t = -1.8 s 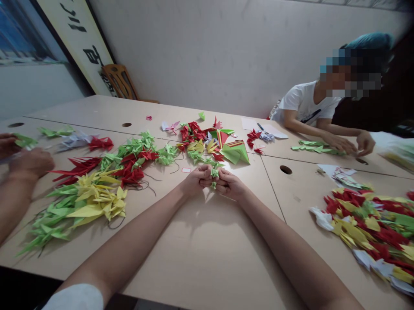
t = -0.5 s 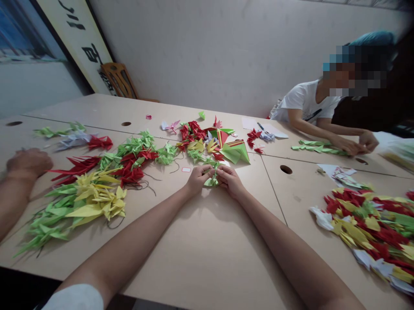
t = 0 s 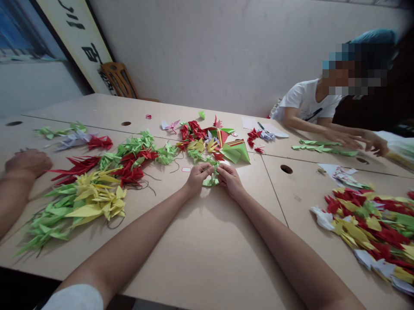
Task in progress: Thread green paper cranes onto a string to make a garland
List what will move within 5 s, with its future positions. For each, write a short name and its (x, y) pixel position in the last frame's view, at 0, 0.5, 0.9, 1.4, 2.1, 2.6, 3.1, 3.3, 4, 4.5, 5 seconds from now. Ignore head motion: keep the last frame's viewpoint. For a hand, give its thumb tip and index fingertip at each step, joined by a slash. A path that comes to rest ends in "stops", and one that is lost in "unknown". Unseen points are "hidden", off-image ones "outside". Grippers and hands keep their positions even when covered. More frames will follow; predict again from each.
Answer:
string of small green paper cranes: (212, 173) (211, 173) (211, 173) (212, 173) (219, 173) (224, 165) (239, 175) (240, 176) (229, 175) (224, 170) (226, 171)
left hand: (216, 167)/(210, 176) (215, 167)/(209, 175) (216, 168)/(208, 175) (216, 167)/(210, 175) (205, 160)/(204, 167) (196, 164)/(197, 154) (213, 176)/(217, 164) (214, 178)/(217, 171) (202, 169)/(205, 168) (197, 166)/(198, 165) (199, 169)/(207, 161)
right hand: (217, 167)/(219, 173) (216, 167)/(219, 174) (216, 167)/(218, 173) (217, 167)/(221, 172) (254, 168)/(261, 171) (316, 124)/(318, 132) (331, 129)/(332, 134) (344, 125)/(345, 132) unknown

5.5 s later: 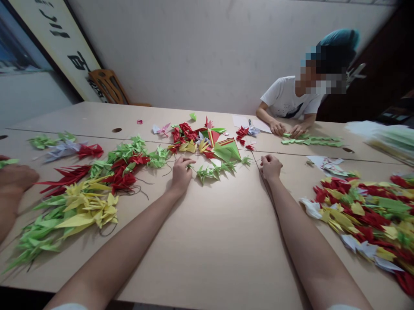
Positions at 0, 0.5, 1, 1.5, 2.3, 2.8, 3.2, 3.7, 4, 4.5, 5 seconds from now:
string of small green paper cranes: (219, 171) (222, 171) (220, 169) (220, 167) (219, 167) (220, 167) (219, 166) (218, 166) (216, 169) (222, 169) (202, 166)
left hand: (187, 168)/(195, 162) (195, 170)/(196, 169) (186, 169)/(193, 164) (202, 170)/(201, 168) (189, 170)/(195, 164) (200, 168)/(206, 160) (197, 166)/(197, 168) (206, 166)/(208, 164) (206, 166)/(209, 161) (222, 165)/(219, 159) (234, 165)/(229, 159)
right hand: (263, 157)/(262, 161) (266, 157)/(264, 161) (279, 158)/(276, 161) (276, 158)/(274, 160) (276, 158)/(274, 160) (275, 157)/(272, 160) (276, 157)/(273, 160) (274, 157)/(272, 160) (272, 157)/(270, 160) stops

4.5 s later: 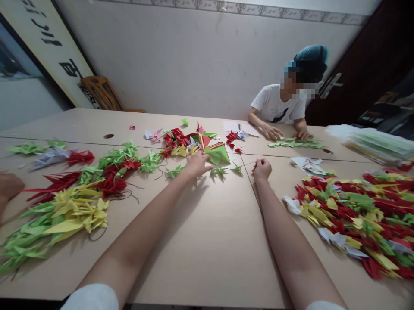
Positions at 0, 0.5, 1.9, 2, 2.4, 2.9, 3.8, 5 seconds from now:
string of small green paper cranes: (212, 172) (192, 170) (203, 173) (204, 173) (205, 173) (205, 173) (211, 172) (212, 171)
left hand: (211, 168)/(209, 163) (223, 168)/(218, 162) (175, 176)/(177, 167) (179, 175)/(181, 168) (181, 174)/(184, 165) (181, 171)/(185, 166) (188, 174)/(187, 172) (187, 174)/(186, 173)
right hand: (258, 160)/(256, 163) (257, 160)/(255, 163) (268, 163)/(265, 165) (268, 164)/(265, 166) (264, 170)/(265, 170) (254, 166)/(262, 162) (189, 177)/(186, 170) (194, 174)/(191, 173)

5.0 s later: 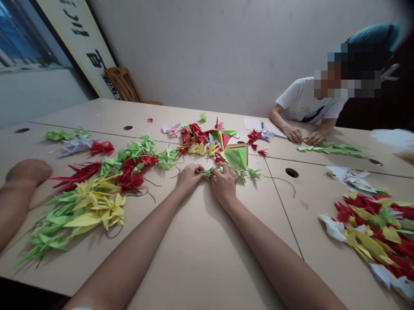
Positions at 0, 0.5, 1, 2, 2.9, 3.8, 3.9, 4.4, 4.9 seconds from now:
string of small green paper cranes: (233, 174) (234, 174) (234, 174) (222, 171) (223, 175) (230, 175) (229, 175) (242, 175) (241, 176)
left hand: (206, 174)/(204, 172) (205, 173)/(205, 171) (203, 172)/(205, 173) (200, 168)/(202, 170) (203, 170)/(206, 172) stops
right hand: (214, 175)/(210, 174) (216, 174)/(213, 172) (217, 173)/(214, 174) (221, 169)/(219, 161) (221, 180)/(216, 167) (225, 177)/(222, 170) (218, 178)/(216, 167) (215, 176)/(212, 175) (208, 176)/(206, 166)

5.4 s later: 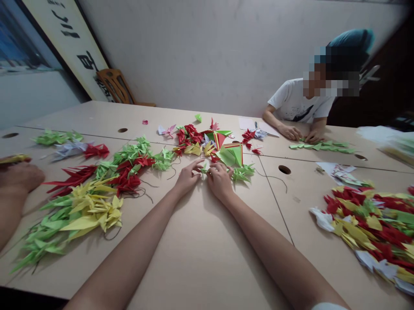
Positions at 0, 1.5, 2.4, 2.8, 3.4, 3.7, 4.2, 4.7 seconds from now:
left hand: (199, 174)/(205, 160) (202, 172)/(197, 174) (194, 167)/(192, 170) (193, 170)/(199, 162) (202, 178)/(207, 167) (199, 176)/(205, 171) (198, 174)/(201, 171) (196, 171)/(196, 171)

